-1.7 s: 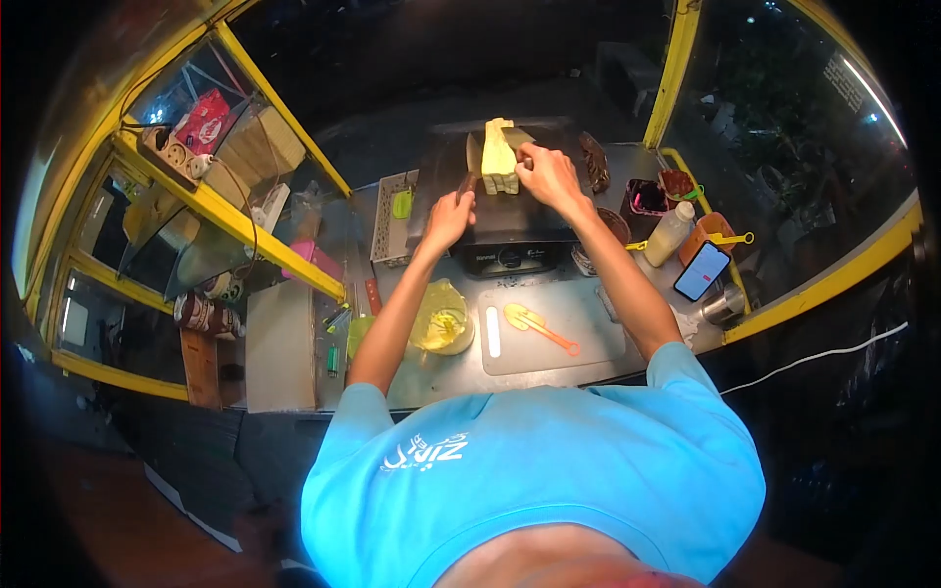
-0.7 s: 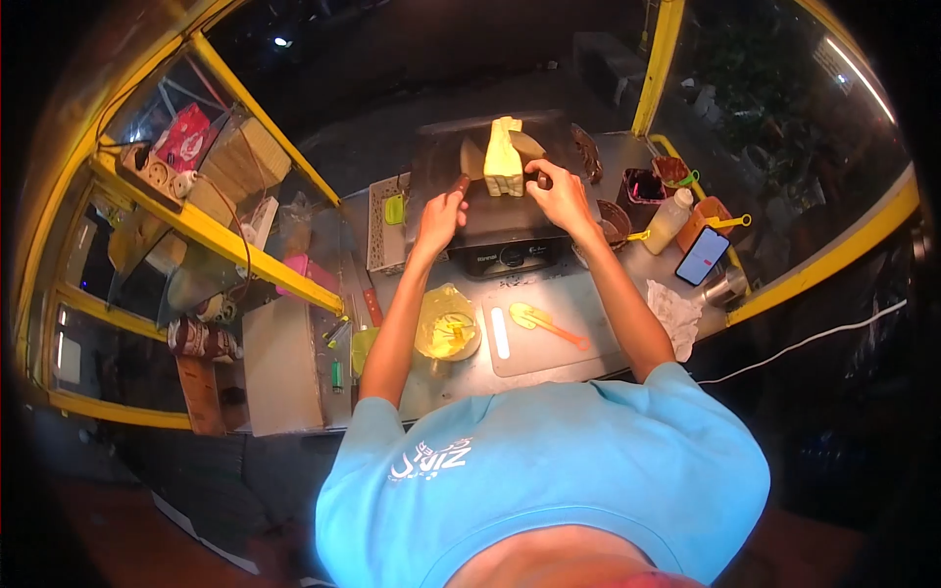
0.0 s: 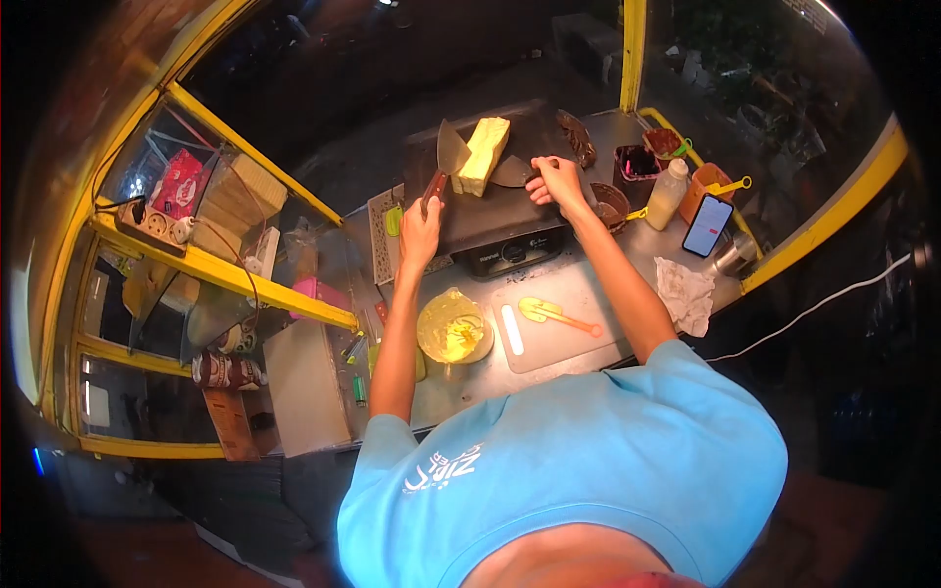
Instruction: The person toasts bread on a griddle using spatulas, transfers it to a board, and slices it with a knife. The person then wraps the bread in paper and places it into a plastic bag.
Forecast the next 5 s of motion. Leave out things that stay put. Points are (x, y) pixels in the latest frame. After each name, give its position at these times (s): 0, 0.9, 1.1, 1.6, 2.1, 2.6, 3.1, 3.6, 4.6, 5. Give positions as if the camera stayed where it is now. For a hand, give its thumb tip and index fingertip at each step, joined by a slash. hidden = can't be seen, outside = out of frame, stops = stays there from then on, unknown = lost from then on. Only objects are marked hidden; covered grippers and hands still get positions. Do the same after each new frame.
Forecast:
block of sliced bread: (482, 154) (484, 151) (483, 152) (496, 150) (480, 156) (473, 160) (481, 157) (504, 150) (449, 192) (491, 169)
metal spatula with reddish wooden handle: (445, 165) (417, 162) (425, 181) (449, 191) (444, 200) (447, 200) (467, 195) (490, 187) (457, 236) (494, 213)
metal spatula with dark handle: (523, 173) (549, 158) (536, 154) (543, 147) (517, 149) (514, 159) (521, 162) (542, 159) (505, 193) (542, 172)
left hand: (435, 198)/(437, 206) (409, 195)/(419, 204) (413, 205)/(420, 216) (428, 216)/(441, 230) (431, 223)/(444, 238) (438, 228)/(446, 242) (460, 222)/(461, 237) (488, 210)/(483, 232) (470, 264)/(471, 283) (504, 234)/(501, 259)
right hand: (535, 158)/(531, 166) (559, 162)/(555, 162) (542, 166)/(541, 163) (551, 162)/(550, 152) (531, 172)/(529, 158) (526, 186)/(519, 170) (530, 187)/(527, 173) (549, 187)/(546, 174) (522, 224)/(514, 209) (554, 205)/(549, 192)

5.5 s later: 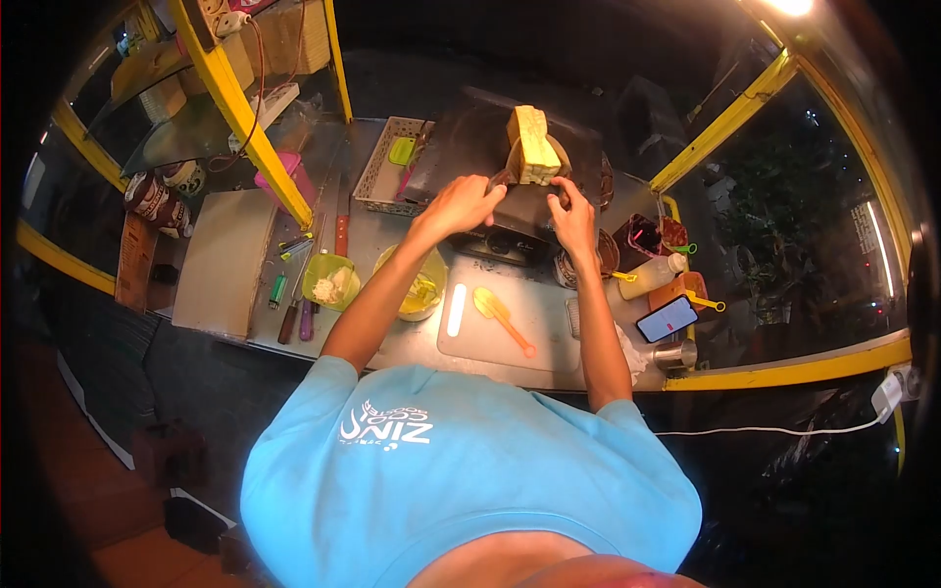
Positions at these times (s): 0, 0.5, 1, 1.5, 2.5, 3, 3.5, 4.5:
block of sliced bread: (532, 144) (509, 150) (543, 148) (545, 157) (535, 152) stops
metal spatula with reddish wooden handle: (507, 169) (483, 179) (514, 165) (498, 155) (492, 154) (505, 170) (504, 218) (504, 218)
metal spatula with dark handle: (560, 171) (544, 180) (566, 174) (576, 205) (564, 162) (577, 178) (575, 222) (570, 222)
left hand: (503, 190)/(487, 208) (474, 193)/(466, 202) (511, 183)/(491, 198) (481, 171)/(470, 186) (474, 172)/(467, 179) (504, 197)/(491, 204) (503, 277)/(515, 271) (407, 324)/(370, 299)
right hand: (552, 198)/(554, 184) (538, 209)/(539, 196) (557, 200)/(560, 187) (606, 200)/(595, 207) (568, 169)/(569, 167) (583, 197)/(588, 186) (610, 259)/(613, 243) (432, 287)/(429, 270)

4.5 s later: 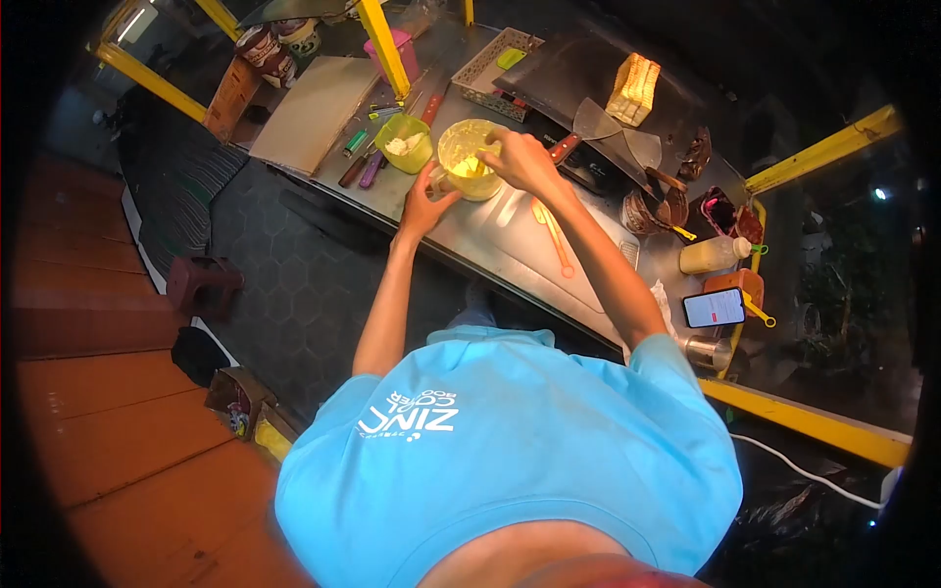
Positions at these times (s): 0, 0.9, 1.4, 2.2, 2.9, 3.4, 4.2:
yellow plastic spreader: (479, 163) (470, 179) (460, 167) (464, 166) (476, 160) (455, 169) (552, 126)
left hand: (458, 191)/(433, 160) (442, 193)/(428, 154) (441, 193)/(421, 155) (441, 193)/(423, 156) (441, 191)/(422, 157) (444, 189)/(424, 160) (463, 167)/(465, 148)
right hand: (487, 154)/(491, 142) (473, 167)/(474, 175) (462, 160)/(465, 165) (471, 157)/(476, 163) (484, 153)/(480, 163) (456, 158)/(454, 168) (575, 138)/(566, 144)

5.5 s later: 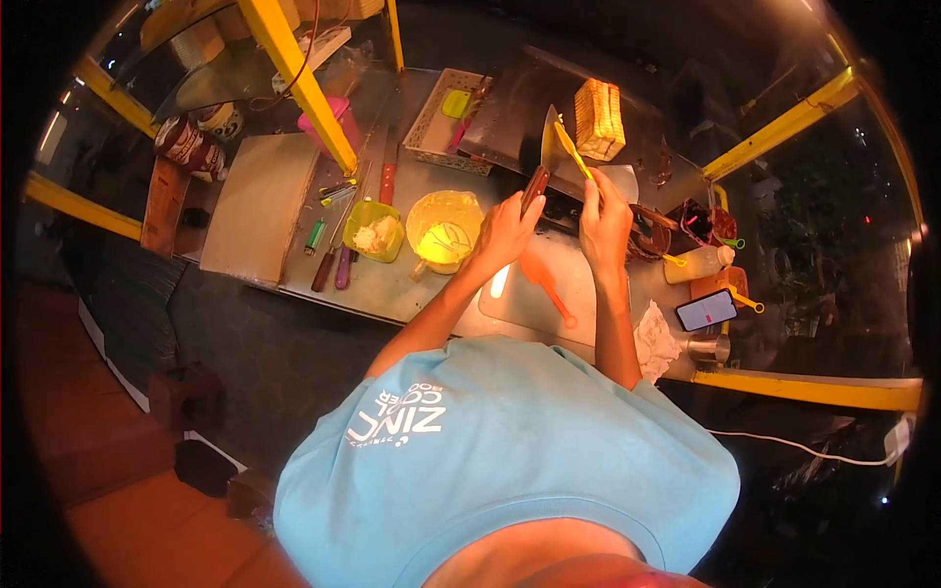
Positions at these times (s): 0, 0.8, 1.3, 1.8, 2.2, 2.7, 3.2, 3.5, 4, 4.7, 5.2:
metal spatula with reddish wooden handle: (547, 159) (536, 161) (541, 170) (540, 173) (537, 176) (536, 176) (537, 177) (537, 176) (544, 177) (612, 144) (593, 145)
metal spatula with dark handle: (626, 190) (626, 190) (626, 190) (629, 196) (631, 195) (597, 185) (600, 191) (597, 191) (597, 190) (634, 167) (632, 157)
yellow plastic spreader: (572, 150) (452, 239) (450, 244) (450, 244) (450, 244) (450, 244) (450, 244) (450, 244) (450, 244) hidden hidden
left hand: (541, 198)/(530, 211) (532, 199)/(531, 216) (540, 206)/(545, 225) (535, 208)/(544, 225) (534, 211)/(542, 229) (532, 213)/(541, 230) (536, 215)/(544, 232) (537, 216)/(545, 233) (546, 213)/(552, 229) (609, 182)/(588, 181) (596, 178)/(575, 179)
right hand: (591, 181)/(592, 170) (458, 245)/(468, 241) (631, 207)/(630, 199) (650, 220)/(662, 213) (652, 212)/(652, 211) (617, 196)/(617, 197) (626, 205)/(622, 206) (627, 206)/(623, 205) (625, 208)/(618, 204) (628, 189)/(635, 176) (630, 180)/(634, 169)

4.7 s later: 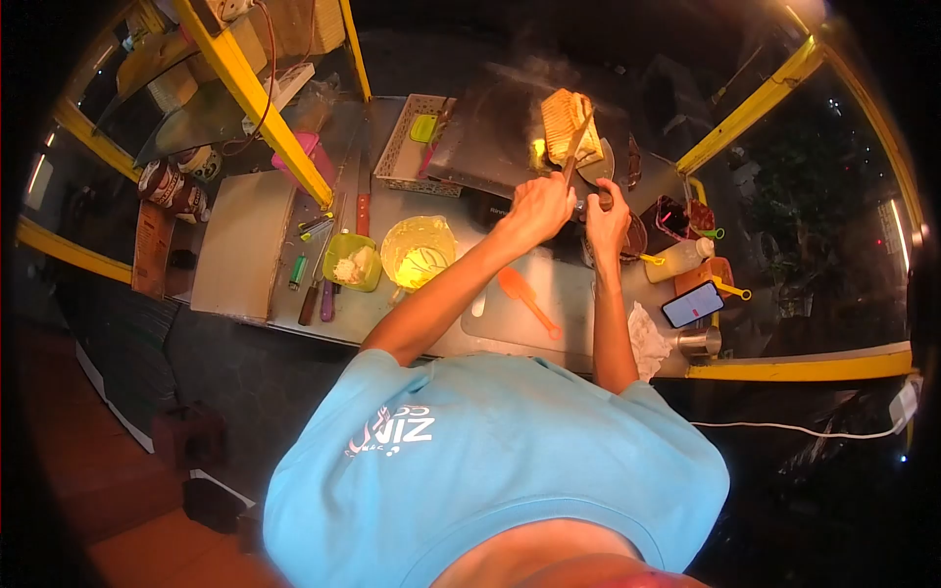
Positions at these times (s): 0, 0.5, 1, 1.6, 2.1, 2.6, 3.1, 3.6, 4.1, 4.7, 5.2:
metal spatula with reddish wooden handle: (573, 151) (554, 155) (526, 144) (512, 176) stops
metal spatula with dark handle: (600, 172) (597, 162) (577, 165) (598, 199) stops
left hand: (573, 190)/(553, 192) (560, 188)/(540, 191) (523, 178)/(506, 182) (512, 205)/(513, 221) (514, 238)/(526, 238) (696, 431)/(712, 325) (671, 456)/(698, 381) (661, 421)/(672, 363) (650, 407)/(643, 350) (653, 412)/(658, 357) (648, 411)/(648, 361)
right hand: (595, 194)/(601, 181) (597, 185)/(600, 174) (566, 197)/(569, 181) (617, 205)/(611, 208) (693, 234)/(712, 213) (678, 413)/(680, 325) (764, 379)/(766, 305) (702, 358)/(682, 298) (631, 356)/(624, 363) (641, 359)/(636, 373) (623, 354)/(614, 365)

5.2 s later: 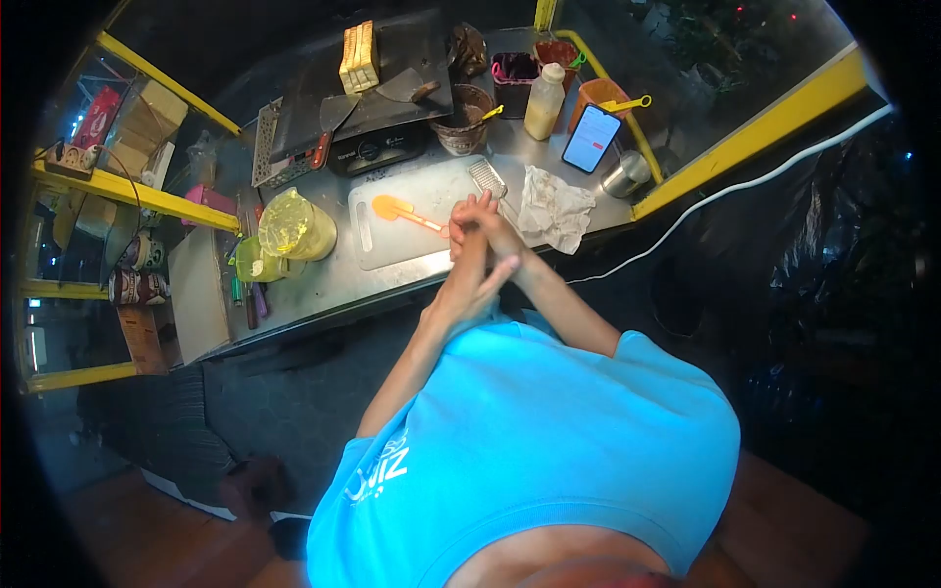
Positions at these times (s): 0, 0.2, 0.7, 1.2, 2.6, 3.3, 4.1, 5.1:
left hand: (518, 261)/(492, 207) (376, 220)/(414, 205) (405, 214)/(464, 184) (358, 201)/(418, 152) (496, 233)/(477, 188) (487, 247)/(468, 197) (417, 225)/(470, 204) (384, 252)/(444, 225)
right hand: (457, 212)/(458, 229) (473, 176)/(469, 154) (399, 302)/(377, 253) (384, 290)/(371, 218) (471, 210)/(413, 189) (425, 258)/(399, 249) (376, 273)/(363, 220) (368, 308)/(357, 279)

